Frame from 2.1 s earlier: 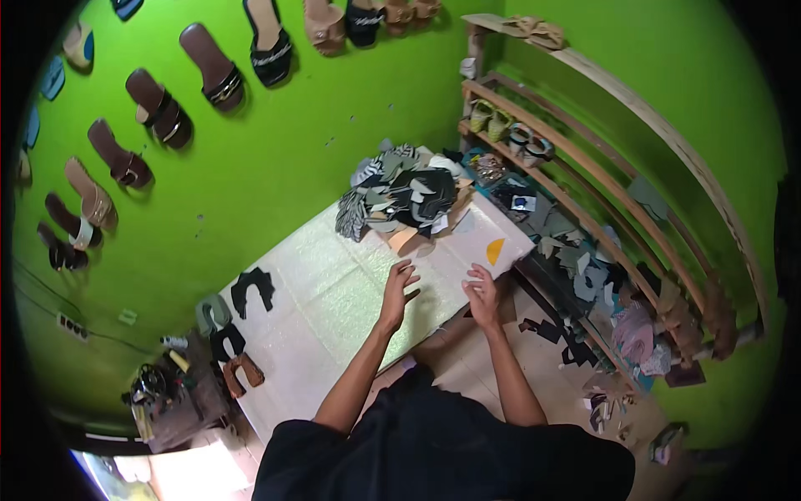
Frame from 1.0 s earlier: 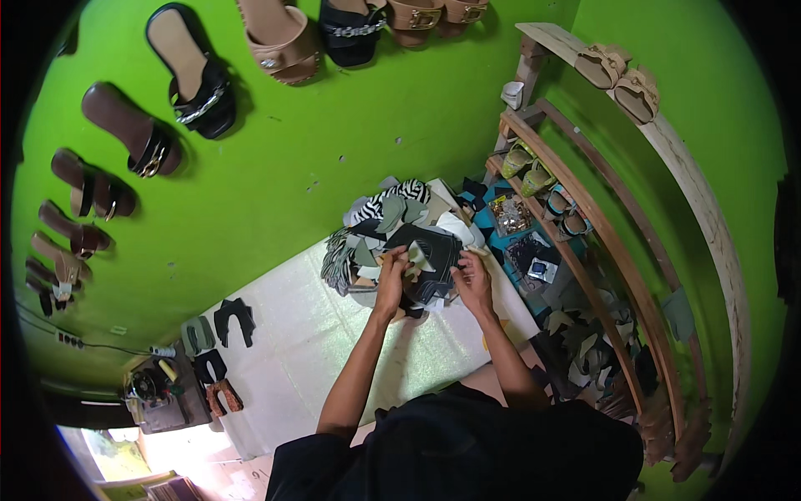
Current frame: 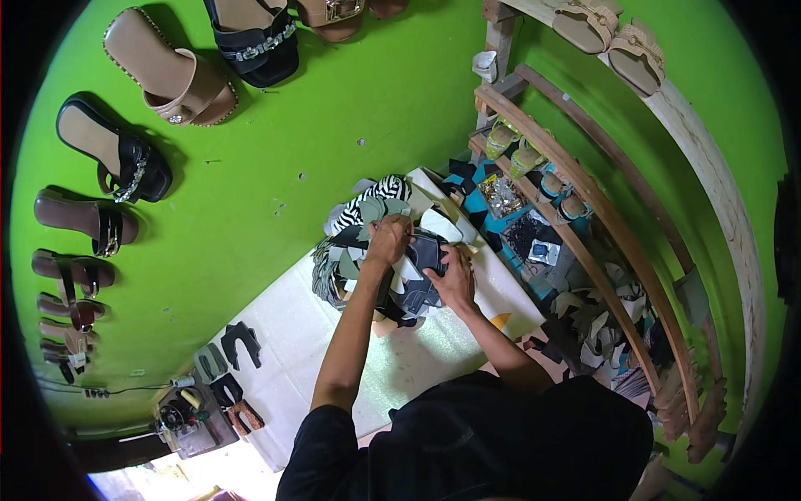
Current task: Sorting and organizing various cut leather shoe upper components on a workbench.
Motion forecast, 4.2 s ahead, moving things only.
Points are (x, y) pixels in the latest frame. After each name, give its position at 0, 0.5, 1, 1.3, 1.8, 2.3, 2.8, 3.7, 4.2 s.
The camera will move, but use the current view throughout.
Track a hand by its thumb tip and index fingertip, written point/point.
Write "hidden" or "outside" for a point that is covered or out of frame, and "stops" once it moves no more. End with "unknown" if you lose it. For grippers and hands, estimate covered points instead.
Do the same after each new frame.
black U-shaped leather upper: (425, 245) (419, 224) (366, 264) (336, 340) (298, 435) (269, 455) (234, 420) (228, 391) (223, 352)
left hand: (410, 241)/(409, 232) (390, 218)/(381, 214) (340, 296)/(323, 277) (331, 369)/(313, 360) (306, 448)/(299, 443) (280, 465)/(274, 461) (245, 438)/(236, 433) (222, 398)/(219, 393) (216, 358)/(213, 354)
right hand: (429, 273)/(444, 250) (432, 246)/(438, 240) (414, 269)/(409, 249) (393, 326)/(382, 306) (337, 406)/(329, 399) (303, 434)/(296, 429) (272, 408)/(268, 403) (270, 401)/(266, 395) (260, 369)/(254, 362)

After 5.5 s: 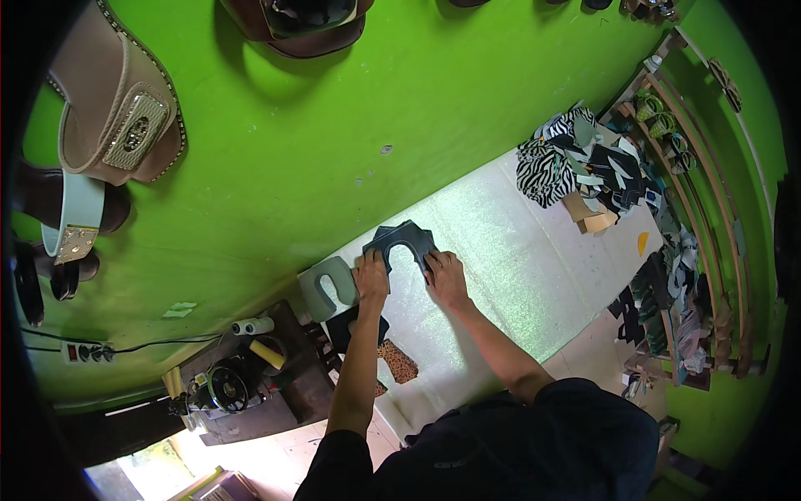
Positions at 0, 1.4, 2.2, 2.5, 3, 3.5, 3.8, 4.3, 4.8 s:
black U-shaped leather upper: hidden (628, 170) (628, 170) (628, 170) (628, 170) (626, 163) (616, 167) (611, 165) (633, 141)
left hand: (378, 266)/(377, 254) (494, 364)/(491, 339) (631, 321)/(622, 300) (639, 281)/(630, 263) (630, 218)/(619, 208) (617, 167)/(612, 167) (607, 158)/(606, 154) (601, 163)/(601, 152) (629, 133)/(626, 128)
right hand: (428, 273)/(428, 256) (561, 354)/(573, 323) (652, 328)/(657, 305) (653, 294)/(659, 272) (649, 237)/(655, 219) (631, 194)/(632, 182) (622, 189)/(626, 184) (618, 190)/(625, 184) (644, 159)/(645, 155)

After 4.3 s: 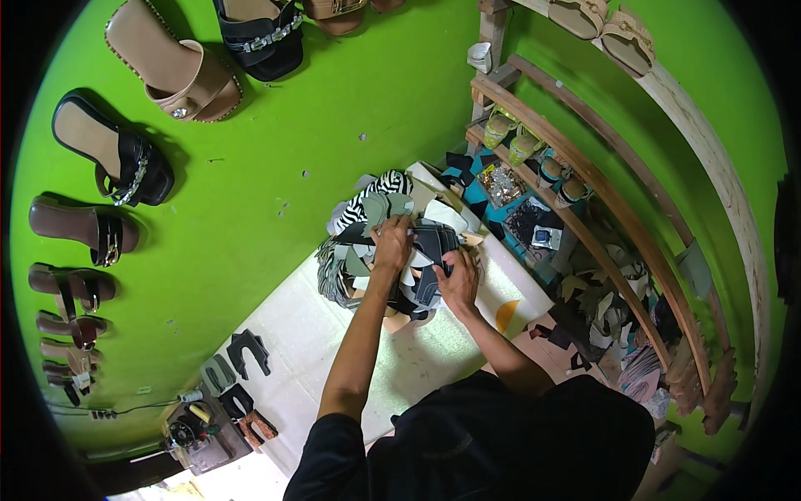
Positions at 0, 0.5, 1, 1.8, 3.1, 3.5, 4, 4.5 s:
black U-shaped leather upper: (428, 237) (416, 216) (371, 253) (325, 397) (260, 437) (249, 420) (242, 403) (237, 355)
left hand: (413, 238)/(411, 225) (393, 217)/(384, 213) (345, 311)/(326, 288) (332, 442)/(317, 435) (270, 469)/(257, 463) (249, 448)/(239, 440) (236, 426)/(229, 417) (229, 374)/(224, 367)
right hand: (437, 269)/(447, 260) (442, 235)/(447, 227) (418, 269)/(414, 257) (366, 387)/(357, 378) (293, 431)/(286, 427) (285, 421)/(278, 416) (277, 412)/(271, 406) (268, 371)/(266, 365)

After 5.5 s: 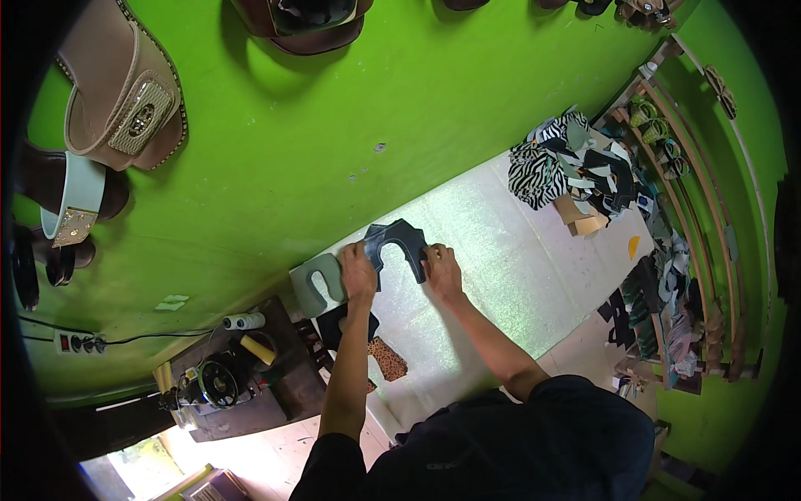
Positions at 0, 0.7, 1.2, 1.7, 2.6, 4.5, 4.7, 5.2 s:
black U-shaped leather upper: hidden hidden hidden (634, 180) (634, 180) (615, 167) (620, 158) (660, 164)
left hand: (364, 260)/(363, 243) (379, 271)/(379, 257) (377, 347)/(378, 329) (491, 353)/(495, 333) (637, 289)/(631, 280) (610, 201)/(609, 188) (615, 194)/(615, 183) (631, 178)/(624, 166)
right hand: (427, 262)/(428, 248) (423, 273)/(425, 253) (467, 333)/(470, 310) (567, 344)/(569, 322) (657, 305)/(658, 288) (610, 192)/(613, 179) (613, 184)/(613, 179) (661, 171)/(659, 166)

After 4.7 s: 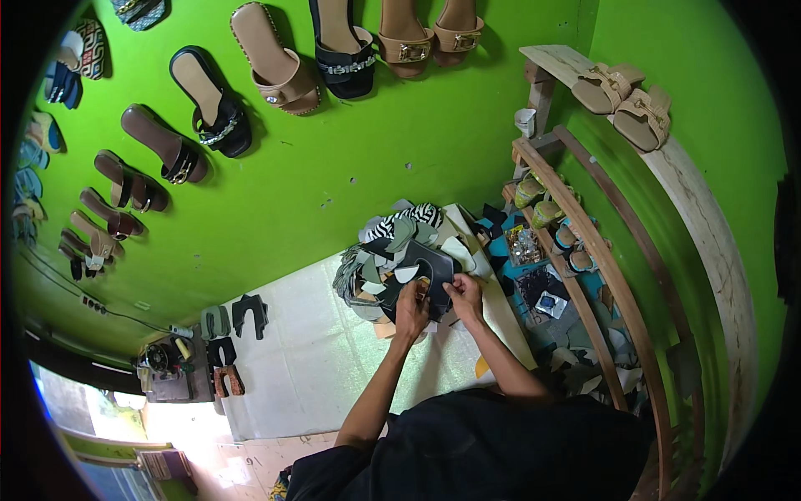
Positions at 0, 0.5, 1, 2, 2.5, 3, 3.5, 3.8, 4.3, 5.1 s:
black U-shaped leather upper: (431, 258) (401, 272) (362, 322) (253, 416) (224, 389) (217, 356) (234, 330) (241, 315) (256, 303) (255, 303)
left hand: (426, 301)/(424, 288) (370, 289)/(342, 277) (324, 353)/(324, 351) (252, 442)/(245, 436) (221, 415)/(216, 410) (210, 380)/(208, 374) (221, 342)/(221, 336) (227, 323)/(228, 318) (239, 311)/(240, 307) (242, 314)/(242, 306)
right hand: (442, 287)/(449, 280) (444, 278)/(443, 270) (397, 328)/(391, 307) (289, 414)/(281, 407) (257, 388)/(251, 383) (248, 361)/(242, 357) (259, 349)/(254, 341) (262, 338)/(259, 330) (278, 321)/(275, 314) (269, 323)/(268, 316)

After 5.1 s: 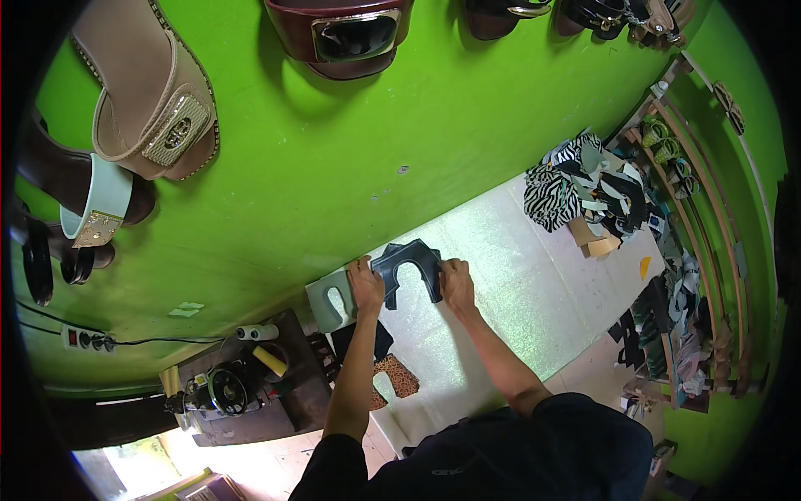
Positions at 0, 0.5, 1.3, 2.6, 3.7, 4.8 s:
left hand: (372, 275)/(370, 263) (393, 292)/(391, 277) (417, 354)/(416, 332) (649, 313)/(641, 295) (634, 220)/(628, 210) (637, 207)/(632, 202)
right hand: (442, 275)/(439, 265) (434, 294)/(429, 277) (496, 345)/(500, 318) (666, 322)/(670, 303) (638, 213)/(638, 201) (654, 194)/(655, 180)

